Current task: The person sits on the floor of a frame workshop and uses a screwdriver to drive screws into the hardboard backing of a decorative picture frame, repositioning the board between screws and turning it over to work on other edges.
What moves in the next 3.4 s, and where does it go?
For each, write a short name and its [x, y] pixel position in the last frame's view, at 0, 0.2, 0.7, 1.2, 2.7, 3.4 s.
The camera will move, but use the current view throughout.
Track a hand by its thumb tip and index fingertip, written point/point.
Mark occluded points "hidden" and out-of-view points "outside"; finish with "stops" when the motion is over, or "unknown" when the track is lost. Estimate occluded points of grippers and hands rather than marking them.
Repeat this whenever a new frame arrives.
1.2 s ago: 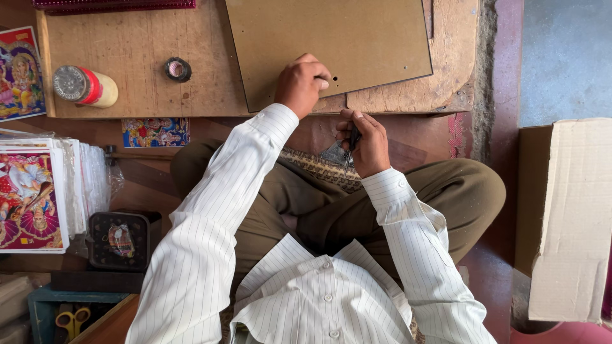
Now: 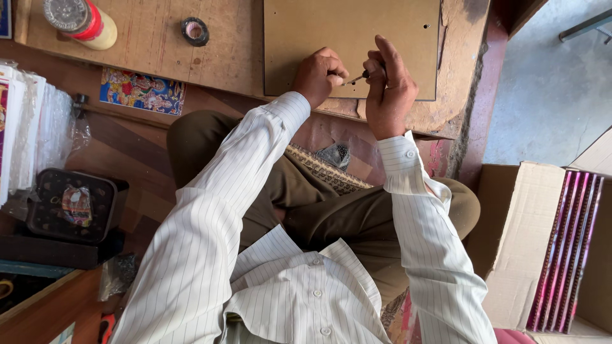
black-handled screwdriver: [367, 73] [362, 66] [363, 57] [362, 57] [372, 61] [367, 60]
left hand: [341, 81]/[344, 76] [354, 81]/[354, 75] [354, 78]/[357, 74] [353, 77]/[355, 75] [358, 82]/[357, 75] [357, 81]/[355, 79]
right hand: [378, 62]/[382, 38] [360, 52]/[365, 30] [362, 54]/[364, 24] [359, 55]/[363, 24] [362, 54]/[377, 53] [373, 54]/[379, 38]

